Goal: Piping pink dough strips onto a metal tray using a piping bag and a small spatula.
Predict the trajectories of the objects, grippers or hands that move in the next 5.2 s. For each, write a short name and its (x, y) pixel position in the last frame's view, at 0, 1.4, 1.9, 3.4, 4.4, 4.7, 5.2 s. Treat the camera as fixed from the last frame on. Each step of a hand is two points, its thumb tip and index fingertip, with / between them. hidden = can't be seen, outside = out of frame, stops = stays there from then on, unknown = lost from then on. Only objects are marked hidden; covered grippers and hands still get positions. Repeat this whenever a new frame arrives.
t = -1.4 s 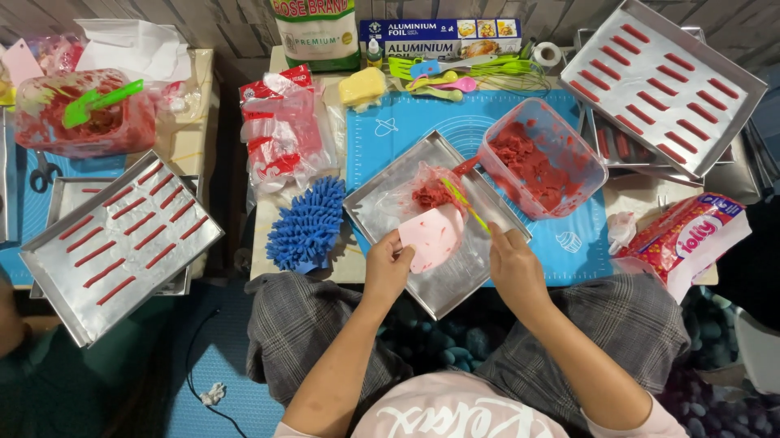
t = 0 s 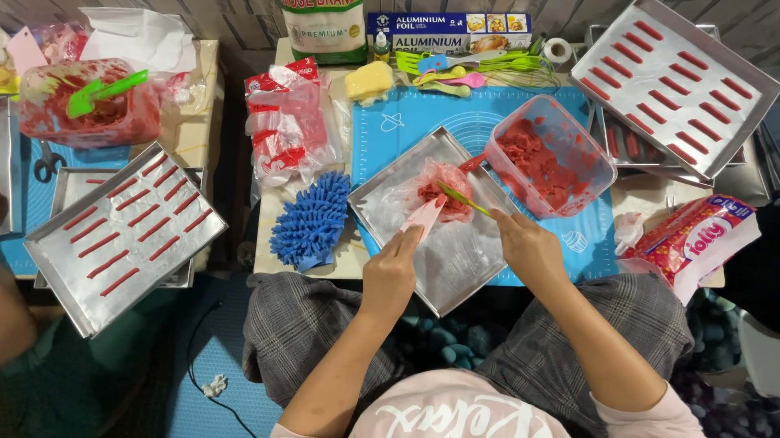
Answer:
pink plastic dough scraper: (422, 219) (420, 215) (424, 214) (419, 206) (423, 217) (419, 219) (414, 204)
small yellow-green spatula: (466, 201) (458, 208) (462, 203) (483, 225) (486, 209) (456, 214) (466, 201)
left hand: (406, 248)/(420, 230) (421, 236)/(430, 226) (423, 235)/(429, 223) (407, 225)/(419, 212) (419, 240)/(430, 230) (421, 239)/(427, 228) (391, 230)/(409, 217)
right hand: (507, 226)/(492, 214) (507, 230)/(499, 230) (510, 226)/(493, 216) (519, 249)/(507, 236) (530, 234)/(519, 225) (505, 228)/(495, 225) (492, 210)/(490, 206)

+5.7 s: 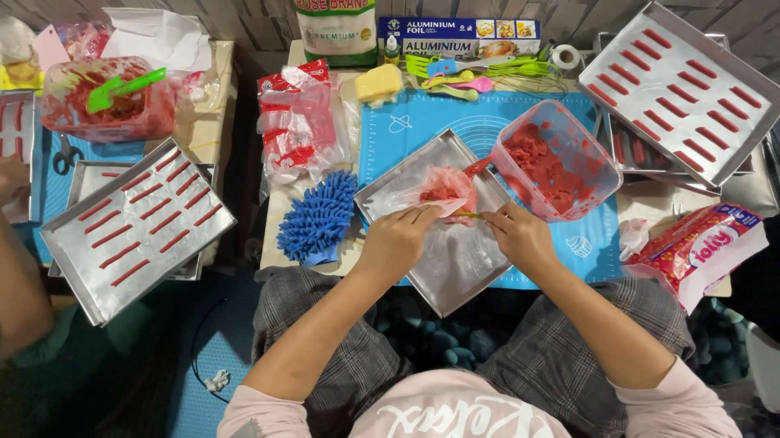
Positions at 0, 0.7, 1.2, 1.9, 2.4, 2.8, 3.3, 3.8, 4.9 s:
pink plastic dough scraper: (439, 208) (441, 200) (444, 193) (481, 170) (528, 133) (522, 128) (516, 124) (518, 121) (506, 124)
small yellow-green spatula: (469, 215) (479, 218) (581, 157) (543, 162) (541, 165) (541, 165) (532, 172) (532, 172) (531, 162)
left hand: (419, 220)/(437, 210) (432, 211)/(440, 210) (416, 208)/(430, 188) (467, 183)/(461, 173) (514, 146)/(514, 132) (524, 133)/(522, 132) (506, 134)/(506, 133) (508, 134)/(508, 134) (495, 130)/(495, 132)
right hand: (489, 220)/(488, 219) (503, 227)/(493, 224) (619, 188)/(614, 178) (563, 179)/(556, 173) (559, 178)/(549, 172) (559, 180)/(553, 177) (546, 183)/(536, 178) (545, 178)/(542, 173) (545, 174)/(537, 164)

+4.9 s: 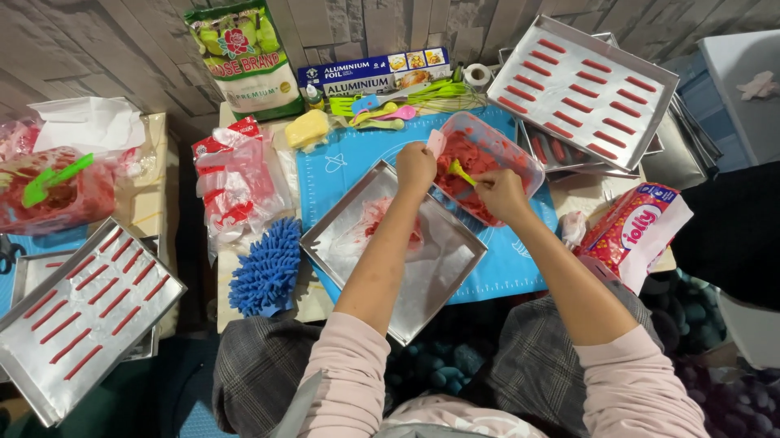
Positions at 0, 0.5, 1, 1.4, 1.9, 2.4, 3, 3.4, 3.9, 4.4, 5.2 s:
pink plastic dough scraper: (435, 145) (433, 148) (435, 147) (432, 142) (432, 138) (431, 135) (392, 177) (357, 256) (364, 256) (368, 256) (365, 266)
small yellow-green spatula: (466, 176) (464, 178) (468, 179) (467, 174) (465, 169) (471, 152) (457, 192) (419, 235) (404, 231) (407, 242) (410, 245)
left hand: (427, 153)/(427, 154) (427, 153)/(428, 159) (427, 156)/(428, 155) (422, 151)/(425, 154) (438, 154)/(434, 163) (423, 142)/(424, 151) (386, 190)/(386, 192) (354, 269)/(360, 270) (360, 268)/(363, 269) (361, 266)/(362, 269) (361, 275)/(362, 281)
right hand: (481, 185)/(471, 177) (478, 189)/(469, 182) (482, 184)/(476, 182) (483, 183)/(478, 181) (476, 181)/(470, 173) (489, 170)/(483, 161) (470, 209)/(462, 193) (439, 244)/(433, 236) (444, 251)/(431, 241) (448, 285)/(436, 263) (454, 281)/(441, 262)

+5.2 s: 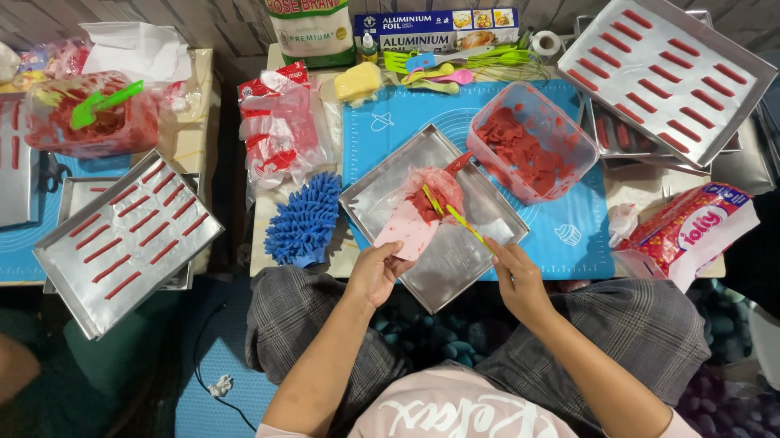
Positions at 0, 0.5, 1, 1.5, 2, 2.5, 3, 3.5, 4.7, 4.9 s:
right hand: (497, 258)/(486, 237) (478, 250)/(468, 228) (488, 261)/(479, 240) (491, 261)/(481, 242) (491, 259)/(483, 241) (486, 260)/(476, 242) (479, 257)/(467, 239) (482, 257)/(473, 239) (479, 240)/(471, 224) (482, 238)/(473, 222)

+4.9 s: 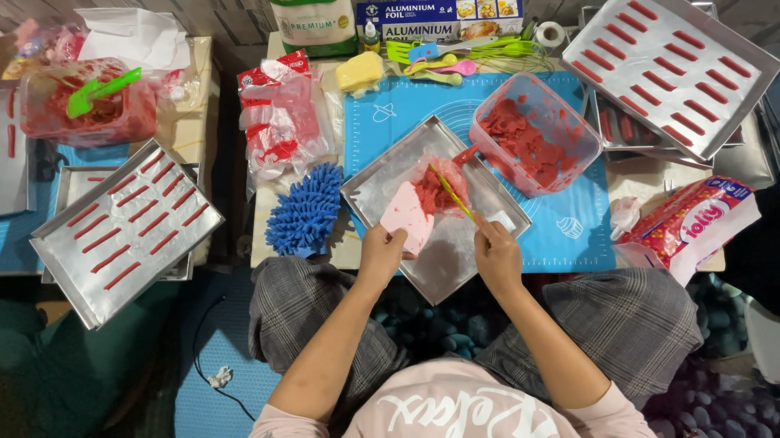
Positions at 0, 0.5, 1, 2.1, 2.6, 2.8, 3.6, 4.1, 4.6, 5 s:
pink plastic dough scraper: (407, 218) (410, 212) (417, 213) (418, 202) (406, 206) (408, 210) (397, 204) (423, 236) (417, 216) (417, 215)
small yellow-green spatula: (457, 200) (460, 202) (471, 204) (469, 189) (454, 204) (440, 215) (446, 207) (448, 207) (456, 210) (456, 210)
left hand: (404, 231)/(403, 222) (401, 227)/(401, 221) (411, 229)/(412, 239) (413, 217)/(409, 219) (397, 221)/(400, 228) (402, 225)/(408, 231) (389, 223)/(393, 235) (418, 237)/(426, 245) (410, 217)/(409, 219) (412, 213)/(409, 215)
right hand: (483, 231)/(474, 215) (484, 239)/(478, 220) (516, 235)/(503, 221) (503, 206)/(487, 196) (474, 229)/(470, 220) (460, 244)/(458, 239) (465, 235)/(463, 229) (466, 229)/(467, 219) (471, 232)/(470, 228) (472, 233)/(470, 229)

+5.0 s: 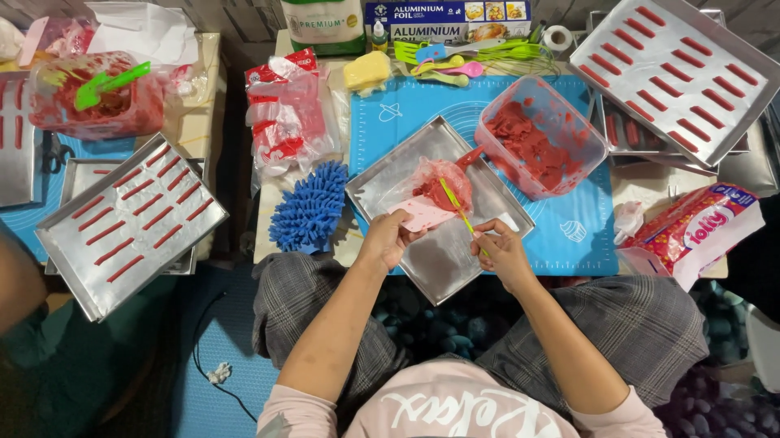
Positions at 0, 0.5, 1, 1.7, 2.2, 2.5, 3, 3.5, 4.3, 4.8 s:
pink plastic dough scraper: (422, 214) (420, 214) (420, 215) (443, 204) (439, 205) (438, 197) (429, 184) (421, 185) (416, 199) (420, 204)
small yellow-green spatula: (461, 211) (459, 211) (468, 206) (471, 202) (464, 200) (461, 196) (456, 195) (458, 192) (465, 185) (452, 202)
left hand: (416, 212)/(414, 214) (413, 213)/(410, 215) (410, 222)/(412, 226) (439, 226)/(438, 226) (437, 226)/(434, 215) (440, 217)/(433, 216) (433, 201)/(429, 204) (424, 196)/(419, 207) (411, 200)/(414, 198) (420, 203)/(419, 209)
right hand: (476, 233)/(474, 230) (479, 236)/(476, 232) (491, 231)/(485, 225) (496, 219)/(498, 224) (485, 211)/(495, 225) (483, 212)/(492, 224) (485, 213)/(492, 228) (493, 218)/(491, 223) (491, 222)/(484, 211) (475, 238)/(471, 226)

